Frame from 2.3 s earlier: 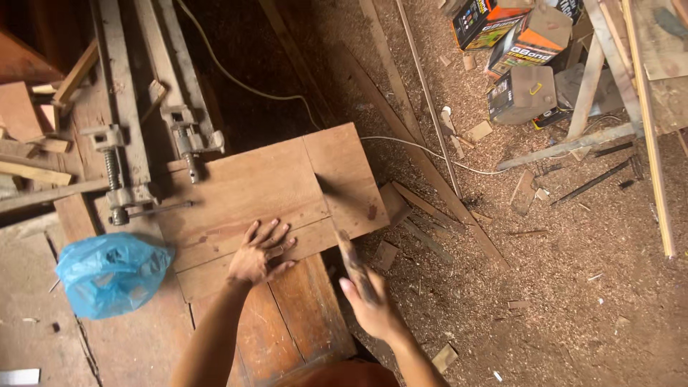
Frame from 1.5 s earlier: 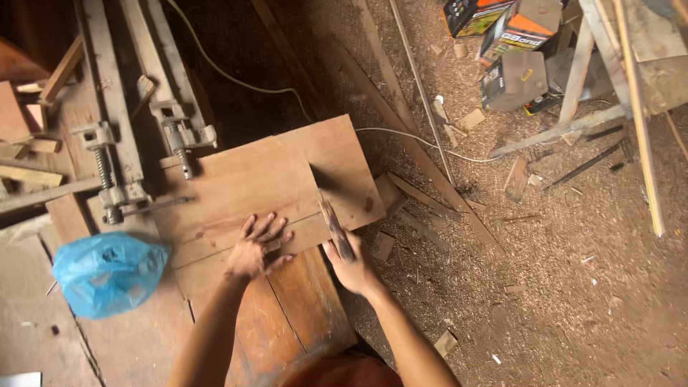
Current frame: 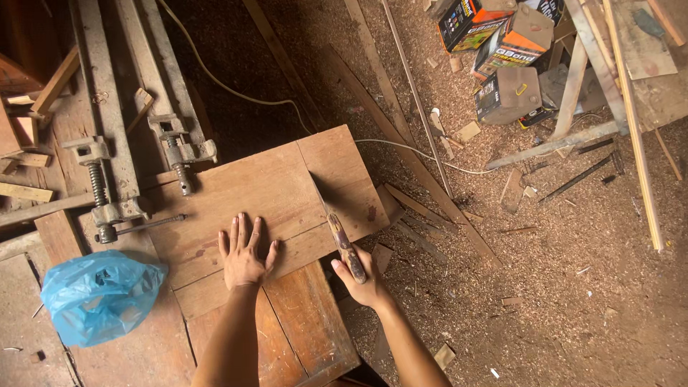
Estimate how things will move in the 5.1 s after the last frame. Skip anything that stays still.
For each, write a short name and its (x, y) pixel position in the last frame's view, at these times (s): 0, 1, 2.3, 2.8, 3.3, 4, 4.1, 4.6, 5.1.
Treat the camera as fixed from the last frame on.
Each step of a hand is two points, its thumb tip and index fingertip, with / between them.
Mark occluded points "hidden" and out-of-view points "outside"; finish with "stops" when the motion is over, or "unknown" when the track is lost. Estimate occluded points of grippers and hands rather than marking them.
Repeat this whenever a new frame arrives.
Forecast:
hand saw with wooden handle: (335, 226) (333, 225) (348, 236) stops
blue plastic bag: (102, 297) (102, 297) (102, 297) (102, 297) (106, 294) (91, 290) (89, 290) (101, 293) (98, 294)
left hand: (276, 243)/(256, 216) (274, 241)/(257, 215) (225, 265)/(229, 277) (181, 319)/(179, 309) (131, 303)/(132, 294) (133, 280)/(114, 269) (132, 281)/(116, 272) (143, 289)/(133, 283) (135, 285)/(126, 275)
right hand: (334, 263)/(345, 268) (331, 265)/(342, 269) (270, 256)/(283, 226) (274, 259)/(285, 228) (279, 261)/(290, 229) stops

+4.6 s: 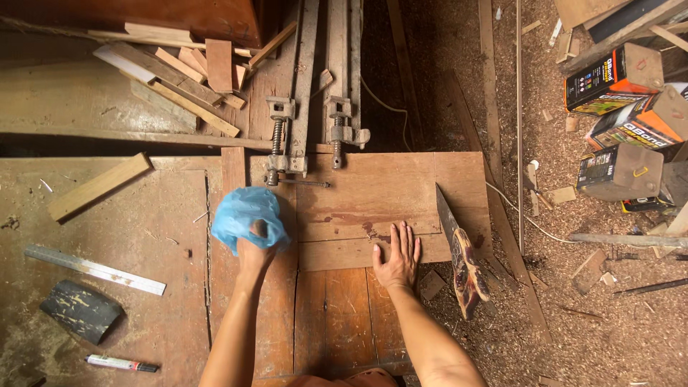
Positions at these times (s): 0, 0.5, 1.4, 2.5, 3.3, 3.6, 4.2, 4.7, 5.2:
hand saw with wooden handle: (460, 247) (460, 247) (460, 247) (460, 247) (450, 233) (483, 268) (453, 221) (452, 203) (457, 232)
blue plastic bag: (248, 217) (243, 217) (270, 221) stops
left hand: (274, 226)/(268, 219) (267, 221)/(262, 211) (303, 264)/(294, 256) (403, 259)/(405, 215) (416, 260)/(417, 225) (417, 258)/(419, 224) (416, 255)/(420, 224) (411, 257)/(417, 227) (410, 258)/(417, 226)
right hand: (377, 246)/(397, 223) (378, 247)/(397, 224) (377, 244)/(396, 221) (402, 257)/(418, 232) (443, 256)/(447, 266) (486, 303)/(478, 288) (446, 243)/(443, 254) (447, 221)/(446, 227) (455, 255)/(453, 262)

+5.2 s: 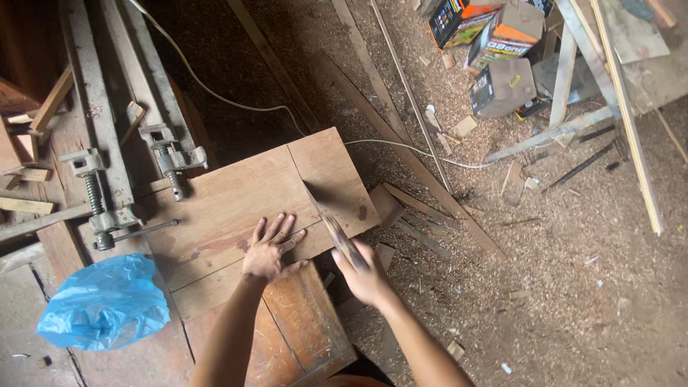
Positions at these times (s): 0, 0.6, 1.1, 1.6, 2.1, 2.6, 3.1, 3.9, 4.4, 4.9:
hand saw with wooden handle: (332, 228) (343, 246) (326, 222) (320, 201) (328, 216) (347, 247) (328, 221) (324, 243) (332, 216) (336, 230)
right hand: (337, 253)/(341, 259) (350, 274)/(351, 272) (323, 247)/(326, 256) (320, 215)/(324, 222) (333, 240)/(336, 249) (356, 292)/(357, 292) (329, 248)/(333, 251) (323, 282)/(328, 285) (335, 242)/(346, 251) (337, 257)/(346, 270)

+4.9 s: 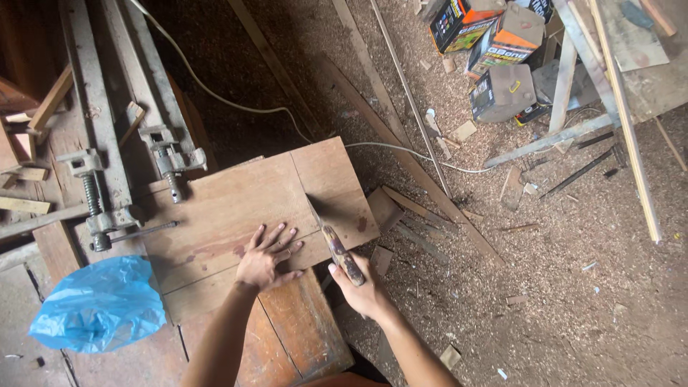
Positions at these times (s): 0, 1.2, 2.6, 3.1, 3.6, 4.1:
hand saw with wooden handle: (332, 239) (339, 258) (342, 252) (333, 248) (318, 215) (343, 251)
right hand: (333, 266)/(342, 279) (349, 288)/(352, 299) (350, 290)/(358, 300) (341, 285)/(352, 297) (317, 237)/(324, 245) (353, 282)/(357, 289)

